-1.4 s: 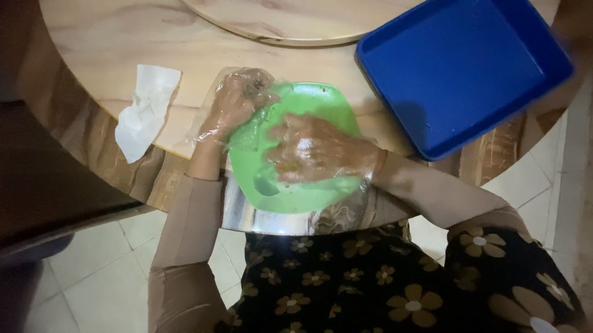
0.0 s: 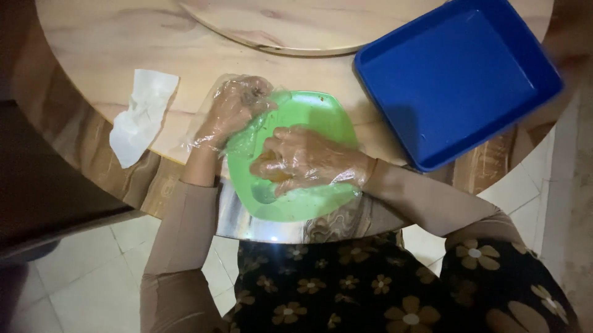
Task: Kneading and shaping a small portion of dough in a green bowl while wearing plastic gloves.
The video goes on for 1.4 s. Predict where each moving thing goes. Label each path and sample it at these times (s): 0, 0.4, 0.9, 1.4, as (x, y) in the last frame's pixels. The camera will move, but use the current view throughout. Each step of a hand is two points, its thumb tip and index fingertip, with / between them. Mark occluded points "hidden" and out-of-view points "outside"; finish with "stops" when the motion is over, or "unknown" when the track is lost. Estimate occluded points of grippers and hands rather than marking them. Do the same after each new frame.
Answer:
small yellow-brown dough portion: (275, 173) (281, 175) (272, 138) (271, 159)
right hand: (271, 199)/(261, 167) (269, 184)/(273, 166) (273, 178)/(280, 153) (268, 184)/(268, 163)

